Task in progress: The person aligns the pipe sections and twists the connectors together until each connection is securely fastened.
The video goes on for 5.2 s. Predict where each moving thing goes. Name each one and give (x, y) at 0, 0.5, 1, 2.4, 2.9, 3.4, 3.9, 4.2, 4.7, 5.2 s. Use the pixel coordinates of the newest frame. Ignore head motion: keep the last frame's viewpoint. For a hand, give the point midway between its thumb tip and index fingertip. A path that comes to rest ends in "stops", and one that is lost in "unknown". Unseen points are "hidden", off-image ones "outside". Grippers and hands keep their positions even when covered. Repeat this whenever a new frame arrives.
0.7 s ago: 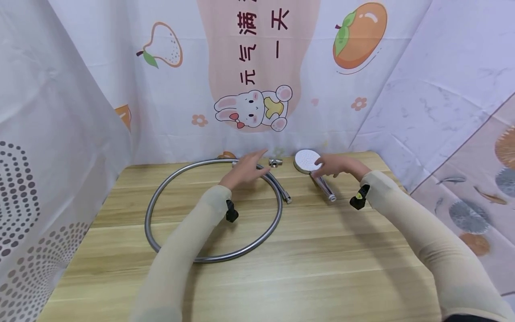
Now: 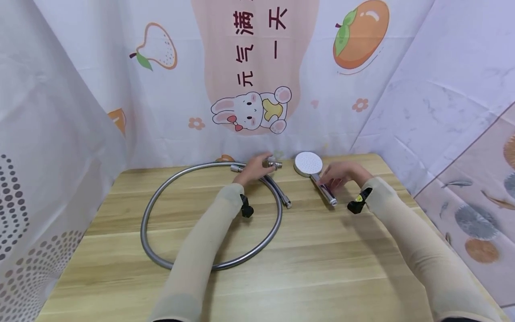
chrome handheld shower head: (314, 174) (314, 174) (313, 174) (311, 174) (310, 173) (309, 165) (310, 137) (313, 124) (318, 116) (319, 111)
left hand: (273, 161) (274, 162) (261, 163) (285, 194) (289, 188) (287, 169) (271, 154) (265, 156) (261, 151) (263, 148)
right hand: (320, 187) (321, 188) (320, 188) (315, 187) (313, 186) (303, 178) (300, 148) (300, 130) (302, 123) (303, 122)

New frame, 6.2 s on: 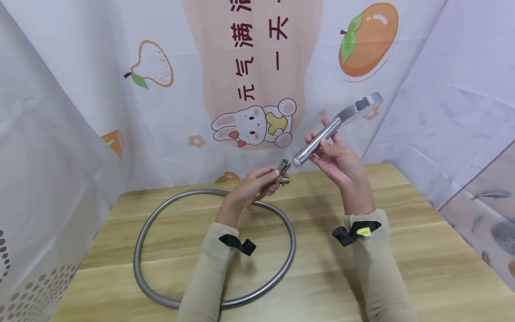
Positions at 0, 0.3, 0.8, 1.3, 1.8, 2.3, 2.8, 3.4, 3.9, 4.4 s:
right hand: (321, 128) (320, 124) (312, 126) (303, 131) (300, 133) (302, 133) (303, 131) (299, 135) (300, 142) (299, 140)

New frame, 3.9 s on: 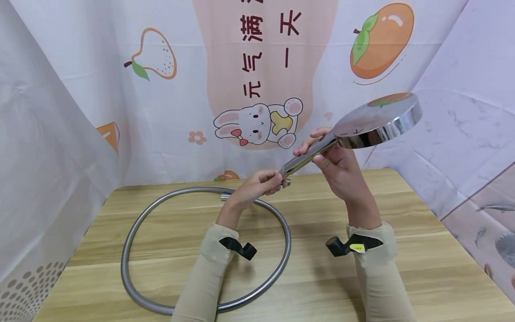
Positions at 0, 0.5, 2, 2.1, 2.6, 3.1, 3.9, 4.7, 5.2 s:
chrome handheld shower head: (352, 131) (351, 129) (354, 128) (354, 128) (356, 129) (355, 130) (351, 118) stops

